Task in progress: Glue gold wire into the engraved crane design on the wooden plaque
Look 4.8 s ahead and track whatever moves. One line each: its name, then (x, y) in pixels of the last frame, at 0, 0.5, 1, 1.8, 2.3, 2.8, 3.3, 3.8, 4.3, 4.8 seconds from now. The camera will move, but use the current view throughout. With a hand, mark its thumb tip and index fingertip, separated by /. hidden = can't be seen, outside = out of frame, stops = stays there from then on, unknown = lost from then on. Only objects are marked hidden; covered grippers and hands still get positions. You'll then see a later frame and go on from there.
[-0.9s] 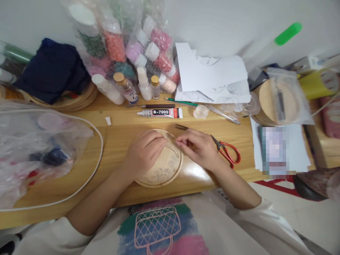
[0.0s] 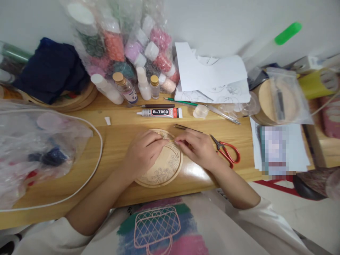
left hand: (164, 144)/(169, 143) (165, 145)/(169, 144) (161, 141)/(166, 140) (156, 139)/(163, 137) (157, 139)/(164, 138) (157, 141)/(165, 140) (159, 143)/(166, 144) (159, 142)/(166, 144) (158, 142)/(166, 142) (152, 139)/(156, 127)

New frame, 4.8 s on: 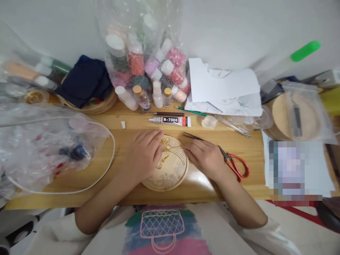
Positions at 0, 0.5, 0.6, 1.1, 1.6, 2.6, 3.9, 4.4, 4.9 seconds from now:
left hand: (161, 145)/(166, 134) (169, 164)/(171, 147) (169, 163)/(171, 148) stops

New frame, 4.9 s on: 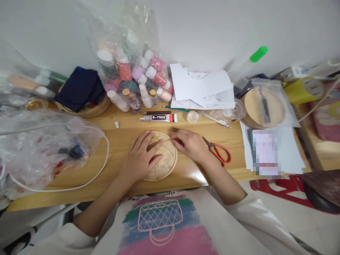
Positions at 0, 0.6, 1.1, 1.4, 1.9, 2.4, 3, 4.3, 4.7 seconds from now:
left hand: (160, 153)/(162, 141) (160, 154)/(163, 142) (160, 153)/(163, 142) (158, 153)/(162, 140) (162, 144)/(164, 139) (164, 142)/(167, 143) stops

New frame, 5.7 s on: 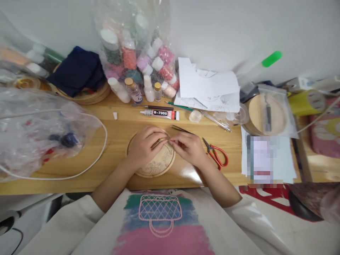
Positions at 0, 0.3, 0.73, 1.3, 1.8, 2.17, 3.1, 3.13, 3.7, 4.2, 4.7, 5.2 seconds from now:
thin gold wire: (168, 140) (167, 136) (166, 136) (163, 133) (162, 135) (165, 134) stops
left hand: (166, 140)/(167, 138) (156, 134)/(162, 134) (158, 136)/(162, 138) (157, 135)/(159, 136) (158, 136)/(160, 138) (160, 137)/(162, 138) stops
right hand: (171, 142)/(170, 144) (172, 139)/(171, 141) (169, 140)/(169, 140) (163, 138)/(167, 136) (164, 137)/(167, 136) (168, 137)/(167, 139) stops

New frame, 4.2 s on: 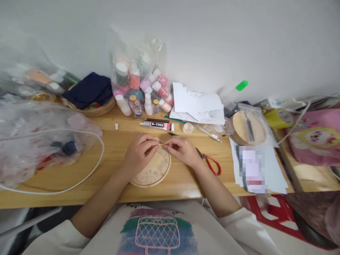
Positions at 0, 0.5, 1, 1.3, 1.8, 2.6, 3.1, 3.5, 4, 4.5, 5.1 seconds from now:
left hand: (157, 145)/(159, 146) (156, 144)/(161, 145) (156, 146)/(161, 145) (156, 146)/(161, 145) (156, 145)/(160, 146) (155, 145)/(160, 146) (149, 143)/(155, 141) (150, 145)/(154, 144) (151, 144)/(154, 145) (150, 144)/(154, 144) (156, 160)/(157, 146)

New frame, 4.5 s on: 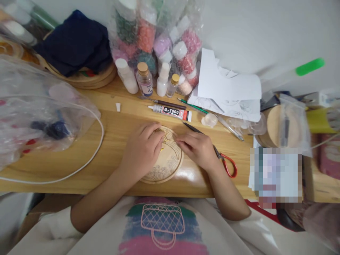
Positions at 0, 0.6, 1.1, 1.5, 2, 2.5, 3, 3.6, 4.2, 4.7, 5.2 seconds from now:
left hand: (161, 137)/(165, 136) (166, 156)/(169, 140) (167, 155)/(170, 141) (167, 154)/(169, 139) (168, 154)/(171, 141) (168, 154)/(171, 141) (168, 154)/(171, 141) (166, 153)/(168, 137) (166, 153)/(168, 139) (166, 153)/(167, 138) (167, 153)/(170, 141)
right hand: (178, 141)/(174, 142) (177, 141)/(173, 142) (177, 141)/(172, 140) (177, 141)/(172, 140) (177, 141)/(173, 140) (180, 141)/(178, 142) (181, 140)/(181, 142) (182, 141)/(181, 143) stops

